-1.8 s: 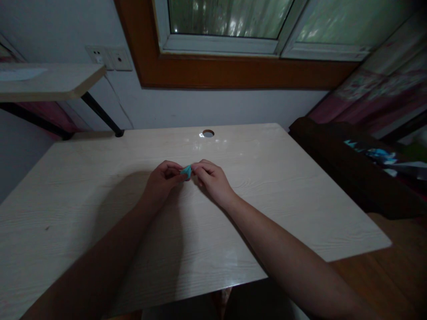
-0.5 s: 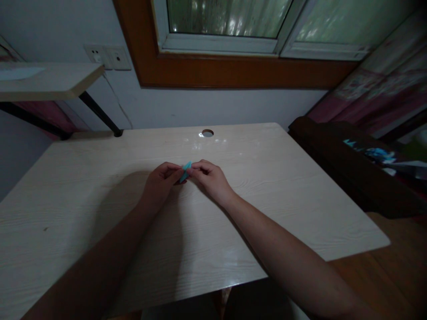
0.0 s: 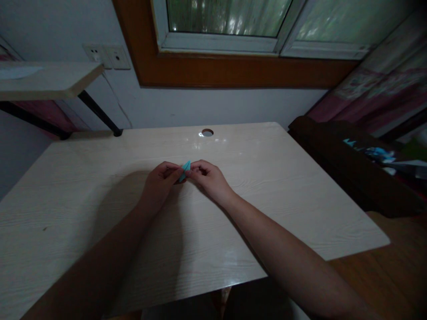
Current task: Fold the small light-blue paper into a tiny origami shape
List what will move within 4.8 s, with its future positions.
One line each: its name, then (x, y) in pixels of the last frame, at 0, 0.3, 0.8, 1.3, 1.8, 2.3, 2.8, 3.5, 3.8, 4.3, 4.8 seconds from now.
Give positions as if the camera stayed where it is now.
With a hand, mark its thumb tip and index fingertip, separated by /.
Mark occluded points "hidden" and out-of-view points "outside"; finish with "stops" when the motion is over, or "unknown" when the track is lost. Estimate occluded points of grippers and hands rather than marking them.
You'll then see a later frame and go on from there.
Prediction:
left hand: (184, 169)/(181, 170) (185, 171)/(181, 171) (186, 171)/(182, 171) (186, 172)/(182, 171) (188, 175)/(183, 172) (188, 176)/(183, 172) (190, 177)/(184, 171) (185, 172)/(181, 171) stops
right hand: (186, 172)/(187, 171) (186, 173)/(188, 171) (186, 172)/(188, 171) (186, 172)/(188, 171) (188, 171)/(189, 171) (188, 170)/(191, 173) (193, 167)/(193, 174) unknown

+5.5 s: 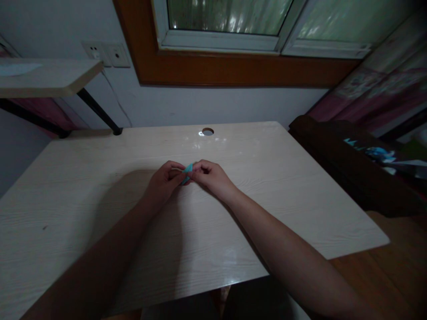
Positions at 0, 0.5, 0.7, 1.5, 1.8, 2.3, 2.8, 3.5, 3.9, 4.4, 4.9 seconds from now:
left hand: (188, 173)/(184, 170) (190, 176)/(185, 168) (192, 177)/(186, 168) (193, 180)/(185, 164) (191, 174)/(185, 166) (191, 176)/(185, 165) (185, 169)/(175, 159) (187, 176)/(181, 164) (186, 174)/(179, 162) (187, 173)/(183, 166) (186, 174)/(185, 169)
right hand: (188, 174)/(190, 173) (189, 171)/(193, 174) (189, 171)/(193, 174) (192, 167)/(195, 171) (189, 170)/(192, 173) (191, 169)/(193, 175) (195, 168)/(195, 171) (192, 172)/(190, 174) (192, 171)/(192, 173) (192, 172)/(191, 174) (189, 176)/(189, 177)

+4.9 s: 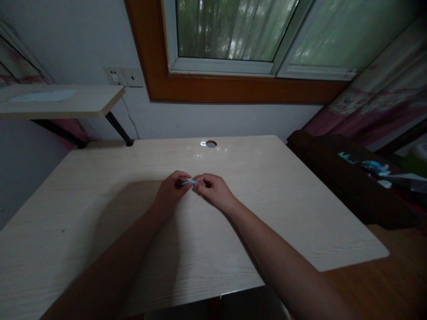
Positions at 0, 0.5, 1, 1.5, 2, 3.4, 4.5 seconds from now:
small light-blue folded paper: (190, 181) (189, 182) (190, 182) (190, 182) (192, 188) (194, 193) (196, 182)
left hand: (191, 184)/(190, 179) (190, 183)/(190, 179) (191, 183)/(189, 179) (192, 183)/(191, 182) (193, 186)/(193, 188) (193, 192)/(190, 198) (194, 182)/(193, 188)
right hand: (194, 185)/(194, 186) (194, 185)/(192, 187) (195, 184)/(193, 187) (195, 184)/(192, 185) (198, 188)/(195, 190) (202, 191)/(199, 194) (202, 184)/(198, 185)

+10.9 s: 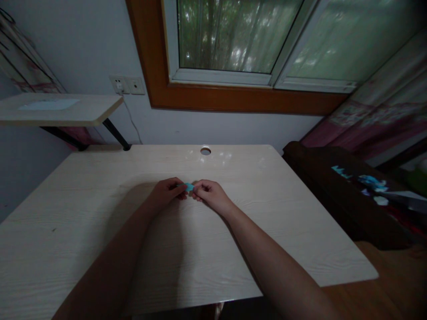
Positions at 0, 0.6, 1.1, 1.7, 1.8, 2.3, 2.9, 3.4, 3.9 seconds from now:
small light-blue folded paper: (189, 188) (189, 185) (189, 182) (192, 177) (192, 177) (189, 178) (187, 180) (188, 180) (186, 182)
left hand: (188, 187)/(186, 191) (185, 184)/(185, 188) (183, 181)/(183, 187) (176, 176)/(178, 179) (176, 176)/(178, 179) (181, 178)/(180, 180) (179, 177)/(179, 178) (180, 179)/(180, 178) (184, 183)/(183, 179)
right hand: (194, 191)/(192, 191) (195, 185)/(193, 187) (198, 181)/(197, 184) (201, 178)/(200, 180) (201, 178)/(200, 179) (199, 179)/(197, 179) (197, 181)/(196, 181) (197, 181)/(196, 181) (193, 188)/(192, 187)

